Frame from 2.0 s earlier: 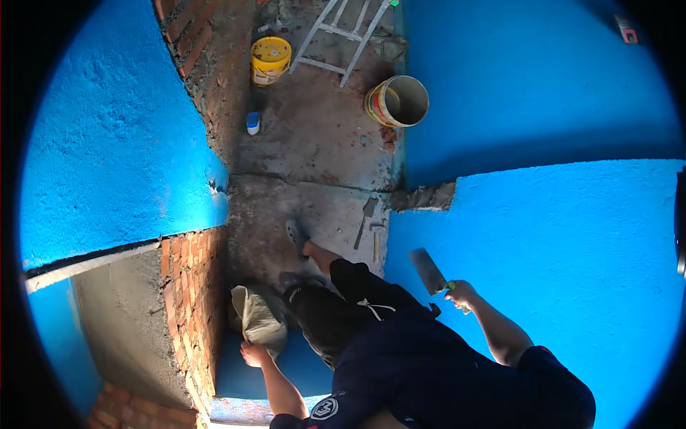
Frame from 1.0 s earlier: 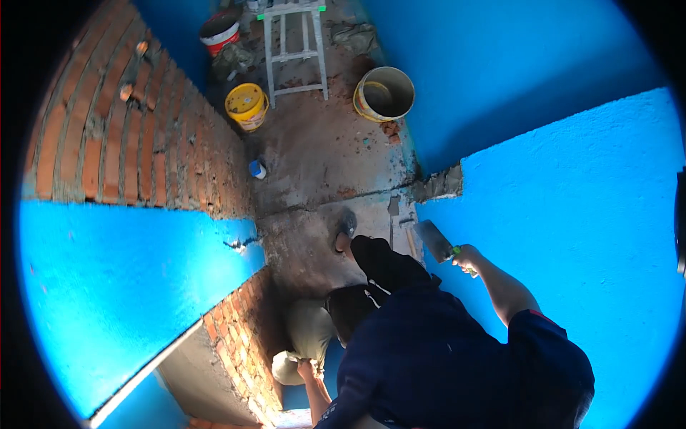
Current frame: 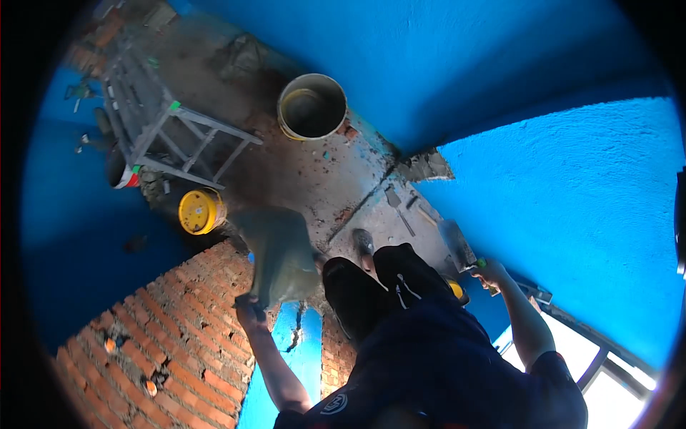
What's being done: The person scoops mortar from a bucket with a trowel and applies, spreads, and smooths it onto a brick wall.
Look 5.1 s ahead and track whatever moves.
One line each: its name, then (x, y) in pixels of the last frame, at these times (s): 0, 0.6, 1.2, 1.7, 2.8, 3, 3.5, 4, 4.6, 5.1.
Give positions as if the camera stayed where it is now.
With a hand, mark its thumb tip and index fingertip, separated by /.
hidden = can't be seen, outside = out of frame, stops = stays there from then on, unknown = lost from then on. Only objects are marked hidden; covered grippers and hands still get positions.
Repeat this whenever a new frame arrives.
steel trowel with green handle: (460, 249) (419, 234) (406, 182) (421, 178) (451, 184) (459, 191) (454, 180) (471, 198) (460, 168) (486, 189)
grey-green woven sack: (277, 252) (256, 188) (270, 178) stops
left hand: (251, 297)/(247, 300) (243, 198)/(231, 199) (340, 216)/(342, 202) (342, 210)/(345, 198) (343, 209)/(344, 198) (342, 209)/(344, 200) (342, 210)/(343, 200) (341, 211)/(342, 201) (340, 207)/(341, 194) (338, 207)/(340, 193)
right hand: (471, 273)/(476, 274) (420, 265)/(429, 266) (389, 205)/(395, 206) (404, 200)/(406, 203) (443, 212)/(448, 212) (447, 219)/(451, 220) (441, 208)/(441, 211) (449, 219)/(451, 223) (452, 198)/(459, 199) (466, 210)/(470, 214)

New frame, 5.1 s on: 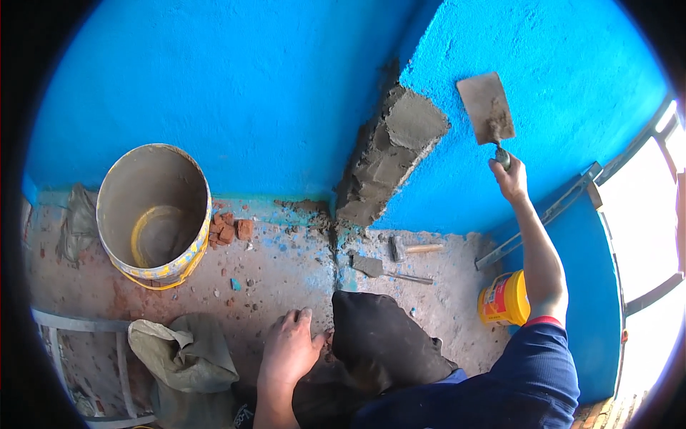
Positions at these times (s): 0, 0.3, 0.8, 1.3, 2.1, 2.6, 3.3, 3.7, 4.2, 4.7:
steel trowel with green handle: (488, 113) (408, 142) (405, 190) (398, 185) (403, 190) (456, 186) hidden hidden hidden hidden
left hand: (325, 338)/(305, 313) (330, 328)/(313, 305) (331, 326)/(314, 304) (326, 331)/(311, 307) (329, 331)/(314, 309) (326, 339)/(317, 318) (342, 323)/(340, 319) (339, 317)/(331, 313) (359, 304)/(353, 292) (304, 318)/(293, 310)
right hand: (491, 161)/(497, 164) (431, 189)/(437, 185) (428, 220)/(434, 217) (427, 215)/(433, 209) (425, 219)/(431, 216) (449, 223)/(456, 221) (406, 270)/(408, 256) (381, 260)/(386, 245) (364, 244)/(372, 232) (234, 197)/(253, 208)

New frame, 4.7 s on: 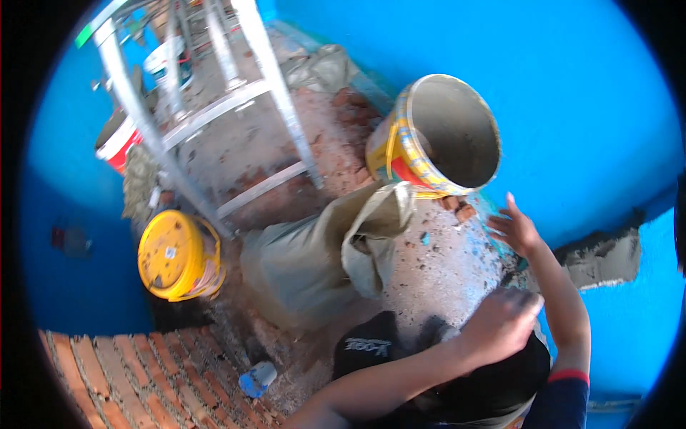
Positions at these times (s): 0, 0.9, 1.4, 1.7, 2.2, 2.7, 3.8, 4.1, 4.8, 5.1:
grey-green woven sack: (319, 257) (319, 257) (319, 257) (319, 257) (319, 257) (311, 251) (302, 254) (257, 261) (293, 236) (293, 236)
open yellow mortar bucket: (439, 137) (437, 168) (444, 164) (455, 208) (457, 241) (425, 230) (461, 231) (451, 230) (411, 230) (430, 236)
left hand: (531, 314)/(536, 303) (410, 290)/(406, 277) (438, 300)/(434, 287) (443, 294)/(442, 288) (388, 301)/(364, 268) (356, 198)/(321, 189) (262, 203)/(265, 195) (144, 256)/(144, 230) (248, 306)/(238, 302) (257, 379)/(240, 376)
right hand: (510, 195)/(498, 211) (451, 234)/(444, 234) (484, 196)/(473, 190) (518, 238)/(504, 230) (502, 285)/(493, 283) (457, 238)/(448, 243) (507, 259)/(496, 257) (499, 272)/(489, 270) (476, 261)/(468, 263) (494, 265)/(480, 263)

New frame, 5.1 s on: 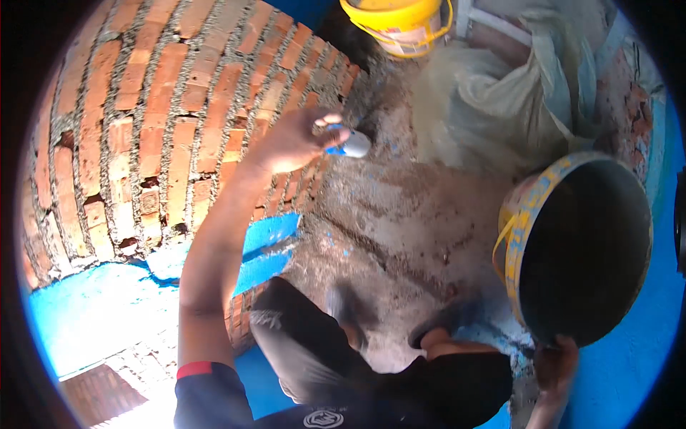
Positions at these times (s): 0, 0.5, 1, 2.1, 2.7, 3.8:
steel trowel with green handle: hidden hidden (463, 357) (593, 376) (620, 306) (444, 271)
open yellow mortar bucket: (576, 249) (541, 247) (541, 247) (537, 263) (385, 257) (388, 219)
small white and blue bottle: (347, 143) (355, 133) (352, 122) (350, 137) stops
left hand: (350, 135)/(338, 120) (341, 133)/(350, 109) (342, 126)/(352, 97) (466, 239)/(490, 201) (288, 313)/(282, 268) (339, 288)/(307, 259)
right hand: (562, 336)/(561, 318) (463, 341)/(452, 326) (429, 357)/(426, 357) (550, 351)/(559, 345) (493, 337)/(512, 334) (467, 334)/(479, 324)

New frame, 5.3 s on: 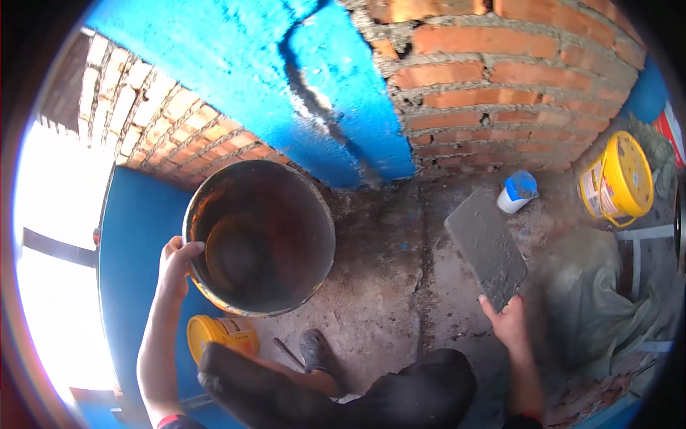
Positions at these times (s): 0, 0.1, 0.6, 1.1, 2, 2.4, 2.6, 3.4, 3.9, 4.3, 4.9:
steel trowel with green handle: (488, 252) (462, 262) (280, 258) (285, 270) (347, 253) (420, 227) (426, 178) (454, 149) (430, 184) (446, 172) (288, 249)
open yellow mortar bucket: (259, 238) (258, 243) (228, 245) (231, 242) (241, 238) (249, 239) (251, 237) (253, 241) (249, 241) (248, 242) (232, 238)
left hand: (197, 248)/(196, 246) (207, 249)/(203, 252) (217, 259)/(200, 222) (208, 261)/(196, 228) (200, 255)/(193, 223) (200, 253)/(192, 224) (199, 250)/(192, 226) (197, 252)/(189, 229) (194, 255)/(187, 230) (195, 258)/(188, 236) (215, 255)/(201, 223)
right hand: (486, 302)/(492, 294) (485, 307)/(491, 292) (321, 230)/(314, 220) (295, 267)/(297, 263) (384, 268)/(380, 254) (449, 251)/(470, 245) (458, 212)/(465, 209) (488, 195)/(493, 190) (458, 218)/(468, 208) (482, 211)/(492, 206) (330, 236)/(324, 228)

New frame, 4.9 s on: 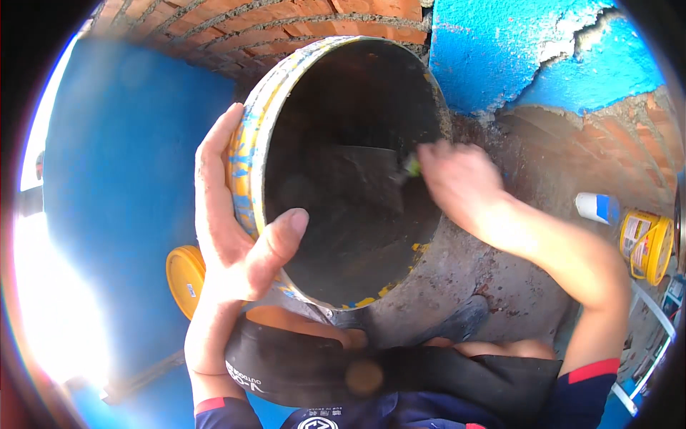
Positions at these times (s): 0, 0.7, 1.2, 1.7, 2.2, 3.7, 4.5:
steel trowel with green handle: (359, 177) (338, 183) (513, 178) (553, 166) (525, 138) hidden (348, 177)
open yellow mortar bucket: (341, 174) (345, 168) (351, 166) (346, 165) (347, 165) (349, 163) (350, 169)
left hand: (302, 219)/(238, 119) (276, 220)/(222, 124) (259, 206)/(213, 124) (251, 207)/(206, 128) (252, 206)/(206, 127) (328, 213)/(252, 110) (274, 223)/(225, 126)
right hand: (434, 178)/(428, 165) (414, 219)/(413, 195) (532, 223)/(538, 215) (563, 215)/(566, 213) (546, 188)/(550, 179) (367, 180)/(368, 178) (421, 202)/(420, 182)

